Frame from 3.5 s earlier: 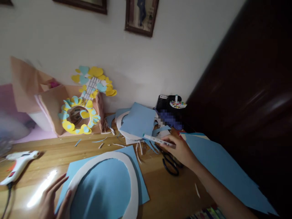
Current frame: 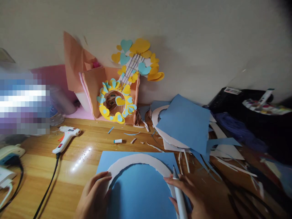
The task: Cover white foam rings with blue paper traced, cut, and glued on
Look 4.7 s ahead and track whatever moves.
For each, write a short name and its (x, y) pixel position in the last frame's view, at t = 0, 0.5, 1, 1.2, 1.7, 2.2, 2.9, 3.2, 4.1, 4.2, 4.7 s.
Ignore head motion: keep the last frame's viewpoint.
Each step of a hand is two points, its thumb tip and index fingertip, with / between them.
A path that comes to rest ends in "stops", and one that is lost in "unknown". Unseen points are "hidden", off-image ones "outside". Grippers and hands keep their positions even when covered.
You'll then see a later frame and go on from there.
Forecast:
white marker with teal end: (179, 195) (184, 201) (121, 144) (120, 145) (117, 145) (116, 144) (126, 141) (128, 141) (140, 138) (142, 137) (145, 138)
white foam ring: (168, 175) (166, 175) (170, 213) stops
left hand: (108, 188)/(111, 179) (114, 196)/(119, 176) (115, 196)/(120, 175) (115, 195)/(120, 174) (118, 196)/(120, 174) (136, 192)/(124, 167) (142, 190)/(127, 161) (142, 190)/(127, 161) (141, 188)/(130, 160) stops
right hand: (175, 195)/(166, 182) (176, 197)/(167, 180) (109, 154)/(114, 156) (109, 154)/(115, 157) (107, 155)/(113, 157) (105, 155)/(113, 157) (116, 149)/(121, 153) (118, 149)/(122, 153) (130, 144)/(134, 149) (131, 143)/(136, 148) (134, 143)/(138, 149)

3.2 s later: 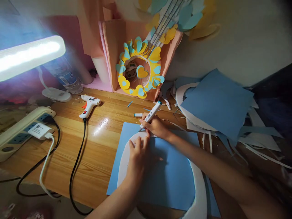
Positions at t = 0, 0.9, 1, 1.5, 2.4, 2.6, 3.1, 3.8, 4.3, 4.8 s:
white marker with teal end: (151, 115) (164, 113) (167, 113) (171, 114) (196, 123) (188, 152) (199, 133) (175, 115) (176, 114) (168, 113)
white foam ring: (199, 181) (199, 181) (199, 181) (199, 181) (199, 181) (205, 188) (204, 181) (195, 162) stops
left hand: (160, 157)/(147, 133) (160, 156)/(150, 132) (159, 156)/(149, 132) (160, 155)/(150, 132) (159, 155)/(150, 132) (157, 153)/(151, 132) (179, 155)/(169, 135) (186, 156)/(170, 134) (188, 156)/(170, 136) (188, 159)/(170, 138)
right hand: (140, 121)/(144, 125) (152, 118)/(156, 123) (154, 117)/(158, 123) (157, 117)/(161, 123) (176, 120)/(173, 121) (175, 140)/(172, 136) (178, 126)/(171, 122) (161, 120)/(161, 123) (161, 119)/(161, 123) (154, 120)/(156, 123)

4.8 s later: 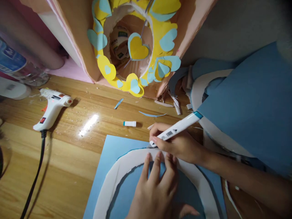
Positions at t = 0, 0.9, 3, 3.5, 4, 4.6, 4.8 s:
white marker with teal end: (177, 128) (226, 148) hidden outside outside outside outside
left hand: (205, 217)/(175, 164) (201, 213)/(179, 161) (190, 204)/(183, 161) outside/(212, 182) outside/(213, 184) outside/(211, 185) outside/(212, 186)
right hand: (151, 139)/(155, 143) (183, 144)/(186, 149) unknown

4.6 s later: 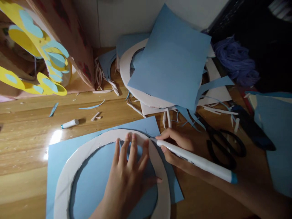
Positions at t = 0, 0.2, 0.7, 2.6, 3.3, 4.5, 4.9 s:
white marker with teal end: (196, 161) (205, 174) (220, 214) (93, 191) (58, 168) (8, 218) outside
left hand: (161, 178)/(148, 142) (159, 172)/(149, 143) (157, 170)/(149, 143) (161, 182)/(151, 145) (148, 179)/(141, 160) outside/(81, 202) outside
right hand: (162, 147)/(159, 144) (167, 156)/(164, 151) (177, 179)/(174, 176) (55, 204)/(57, 187) (42, 192)/(56, 182) outside outside

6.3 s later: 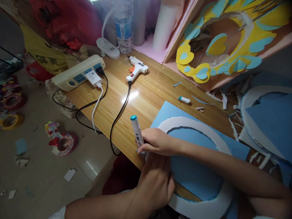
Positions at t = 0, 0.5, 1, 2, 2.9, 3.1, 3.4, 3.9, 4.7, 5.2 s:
white marker with teal end: (137, 133) (135, 135) (141, 128) (150, 114) (159, 103) (161, 102) (160, 102) (164, 102) (174, 95) (183, 98)
left hand: (174, 175)/(170, 154) (173, 175)/(170, 155) (173, 173)/(170, 152) (174, 174)/(172, 149) (172, 172)/(173, 148) (170, 172)/(173, 148) (183, 172)/(170, 141) (181, 153)/(169, 133) (178, 150)/(172, 129) (178, 149)/(171, 129)
right hand: (134, 151)/(140, 148) (132, 152)/(140, 147) (137, 143)/(144, 143) (144, 128)/(148, 131) (152, 112)/(158, 120) (154, 109)/(160, 117) (154, 109)/(160, 117) (156, 111)/(162, 116) (165, 103)/(172, 109) (165, 106)/(176, 111)

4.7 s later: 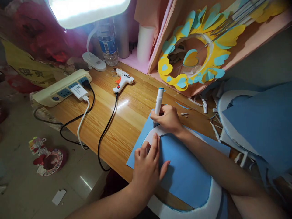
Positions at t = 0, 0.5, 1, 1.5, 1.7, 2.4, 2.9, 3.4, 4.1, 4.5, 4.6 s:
white marker with teal end: (158, 105) (166, 107) (174, 106) (179, 104) (180, 104) (190, 108) (188, 108) (193, 107) (203, 107) (208, 113) (204, 113)
left hand: (167, 159)/(160, 138) (167, 158)/(159, 138) (166, 155)/(159, 138) (165, 154)/(159, 138) (166, 155)/(159, 137) (166, 154)/(160, 137) (166, 154)/(159, 137) (166, 153)/(159, 137) (162, 154)/(163, 134) (161, 153)/(163, 134) (160, 151)/(162, 134)
right hand: (151, 113)/(157, 118) (150, 116)/(161, 120) (158, 114)/(167, 119) (163, 111)/(170, 116) (165, 111)/(172, 115) (166, 111)/(169, 114) (166, 114)/(172, 119) (171, 112)/(177, 118) (179, 109)/(183, 117) (184, 113)/(185, 119) (182, 114)/(183, 119)

